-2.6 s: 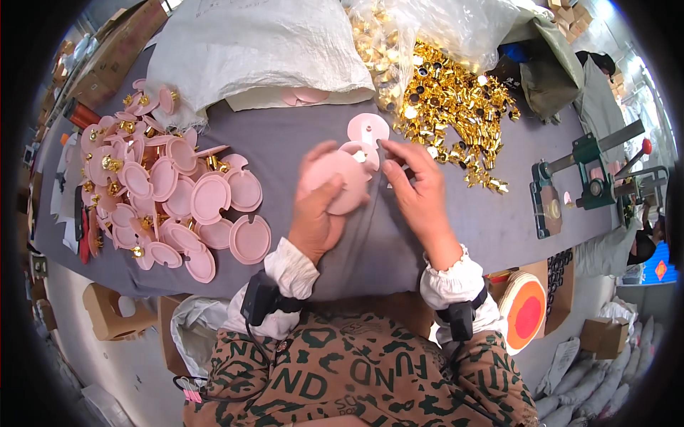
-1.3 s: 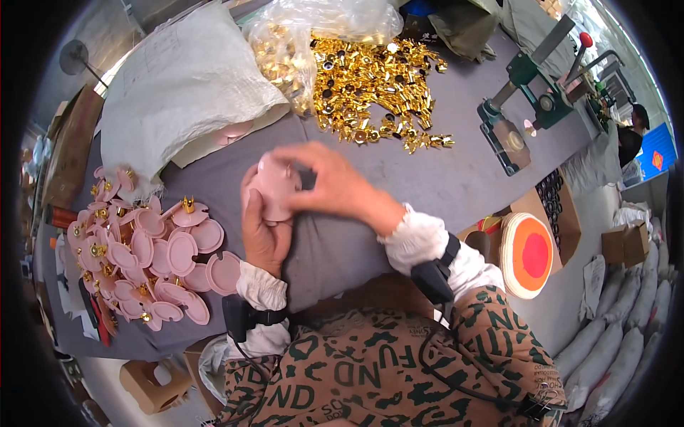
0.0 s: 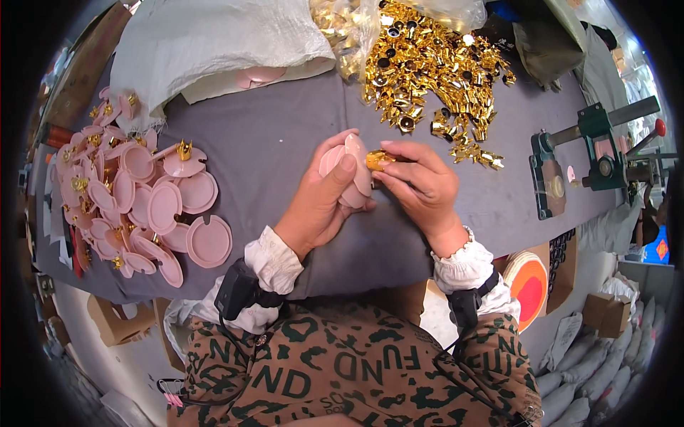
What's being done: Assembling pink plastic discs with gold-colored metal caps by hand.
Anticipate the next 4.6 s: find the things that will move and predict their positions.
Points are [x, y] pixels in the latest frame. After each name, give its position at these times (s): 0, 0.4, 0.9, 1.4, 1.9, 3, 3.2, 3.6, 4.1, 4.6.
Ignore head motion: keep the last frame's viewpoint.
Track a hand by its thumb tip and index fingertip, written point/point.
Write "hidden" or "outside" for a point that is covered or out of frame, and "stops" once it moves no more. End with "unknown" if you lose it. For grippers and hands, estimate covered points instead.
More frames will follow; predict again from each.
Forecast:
stack of pink plastic discs: [342, 171] [346, 177] [345, 192] [353, 216] [351, 197] [309, 198] [311, 203] [310, 186] [261, 210] [304, 191]
pink plastic disc: [359, 164] [367, 167] [375, 178] [389, 189] [392, 170] [239, 208] stops
pink plastic disc: hidden hidden hidden hidden hidden [325, 183] [327, 187] [336, 166] [219, 159] [219, 159]
gold metal cap: [376, 161] [388, 165] [397, 190] [401, 202] hidden [238, 199] stops
gold metal cap: hidden hidden hidden hidden hidden [326, 201] [324, 210] [337, 190] [198, 187] hidden
left hand: [345, 154]/[354, 135] [356, 161]/[371, 141] [382, 210]/[376, 141] [390, 248]/[379, 154] [381, 224]/[368, 170] [289, 166]/[319, 148] [295, 169]/[327, 154] [320, 186]/[306, 150] [274, 205]/[256, 162] [267, 160]/[316, 150]
right hand: [378, 174]/[383, 165] [391, 177]/[393, 171] [400, 196]/[407, 191] [404, 209]/[410, 203] [402, 176]/[396, 176] [352, 194]/[341, 172] [354, 199]/[340, 181] [349, 178]/[343, 160] [421, 119]/[423, 100] [370, 175]/[365, 153]

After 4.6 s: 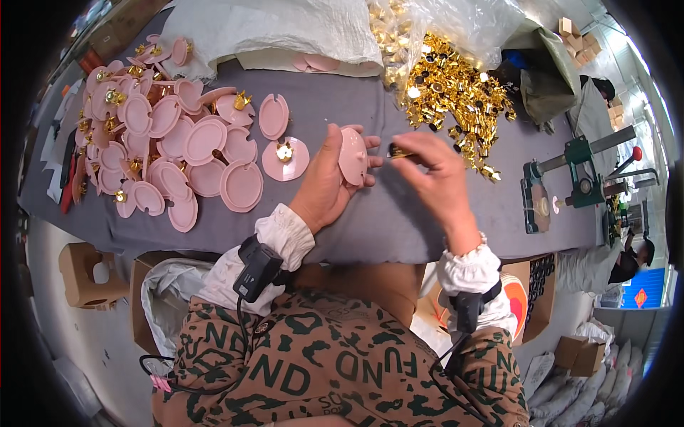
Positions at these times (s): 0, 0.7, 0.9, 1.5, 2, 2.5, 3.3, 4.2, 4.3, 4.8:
stack of pink plastic discs: [352, 156] [361, 146] [336, 158] [341, 157] [350, 156] [348, 153] [289, 167] stops
pink plastic disc: [355, 156] [371, 146] [292, 73] [261, 134] stops
gold metal cap: [399, 152] [386, 145] [310, 83] hidden hidden hidden hidden hidden hidden hidden
gold metal cap: hidden hidden hidden [437, 126] [356, 153] [351, 154] [287, 173] stops
left hand: [326, 123]/[363, 130] [352, 150]/[362, 124] [310, 123]/[347, 130] [312, 122]/[352, 131] [317, 126]/[357, 129] [322, 128]/[357, 128] [207, 47]/[198, 25] unknown
right hand: [404, 159]/[405, 139] [380, 149]/[382, 134] [345, 87]/[363, 52] [434, 135]/[436, 133] [362, 165]/[366, 157] [360, 166]/[362, 158] [355, 98]/[353, 98] [341, 111]/[340, 108] [342, 113]/[341, 111] [346, 116]/[345, 114]

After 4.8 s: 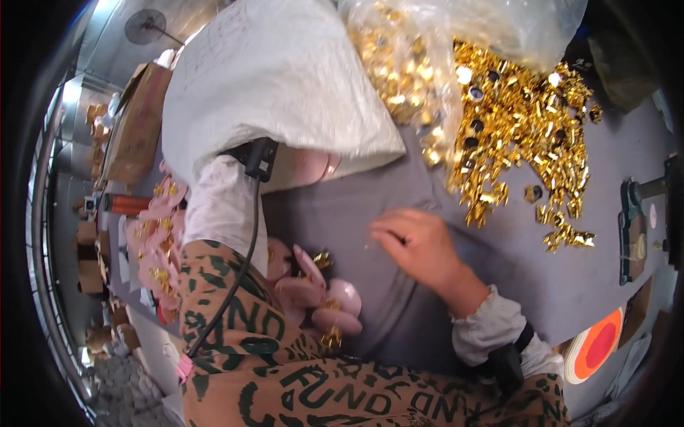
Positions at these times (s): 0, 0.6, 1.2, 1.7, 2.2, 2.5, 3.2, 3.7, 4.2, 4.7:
right hand: [383, 230]/[382, 226] [377, 232]/[373, 224] [378, 235]/[375, 228] [375, 233]/[373, 228] [375, 224]/[372, 216] [380, 224]/[377, 217] [381, 222]/[377, 214] [379, 221]/[376, 215] [378, 226]/[374, 218] [376, 223]/[379, 182]

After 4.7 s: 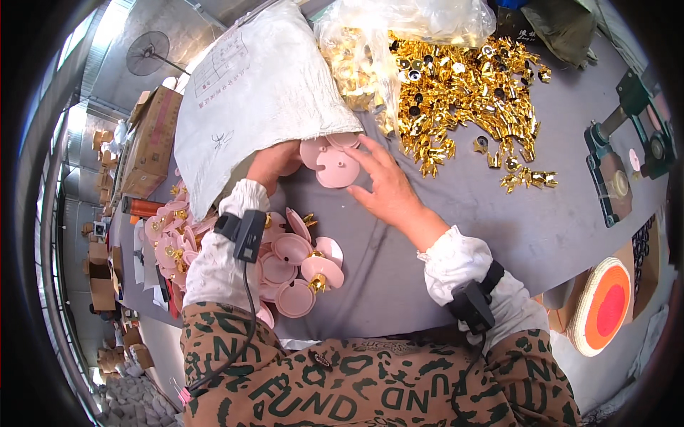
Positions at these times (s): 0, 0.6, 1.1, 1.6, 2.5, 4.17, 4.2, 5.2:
bunch of pink plastic discs: [326, 158] [321, 173] [356, 192] [411, 236] [430, 254] [364, 273] [364, 274] [375, 270]
pink plastic disc: hidden hidden hidden [458, 236] [453, 234] [437, 254] [426, 270] [380, 270]
pink plastic disc: hidden hidden hidden [432, 191] [432, 191] [432, 191] [432, 191] [441, 181]
white woven sack: [256, 107] [255, 100] [265, 133] stops
left hand: [302, 147]/[305, 141] [293, 157]/[292, 159] [344, 155]/[354, 157] [373, 218]/[356, 186] [397, 276]/[400, 251] [346, 267]/[360, 231] [347, 267]/[362, 232] [355, 263]/[369, 229]
right hand: [351, 188]/[348, 152] [351, 198]/[345, 158] [375, 193]/[375, 166] [475, 261]/[473, 232] [455, 249]/[462, 216] [437, 255]/[436, 237] [435, 257]/[431, 237] [443, 197]/[451, 186]

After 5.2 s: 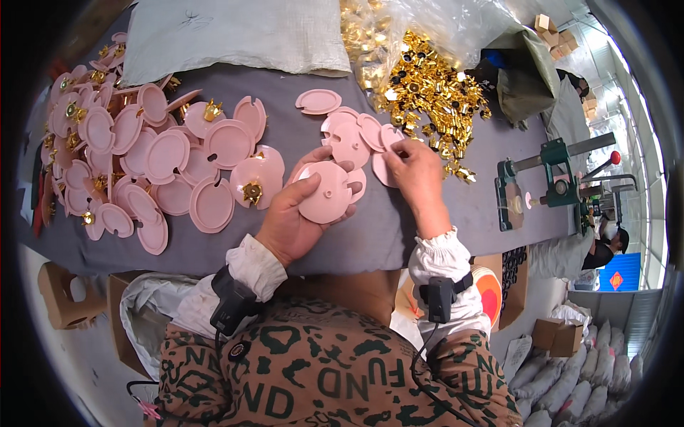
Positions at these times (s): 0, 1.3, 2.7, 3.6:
bunch of pink plastic discs: [324, 191] [372, 219] [370, 217] [262, 164]
pink plastic disc: [393, 140] [385, 226] [386, 221] hidden
left hand: [312, 174]/[326, 151] [379, 229]/[381, 183] [387, 232]/[390, 198] [272, 182]/[260, 124]
right hand: [387, 154]/[395, 150] [398, 223]/[401, 211] [404, 234]/[402, 226] [465, 191]/[470, 178]

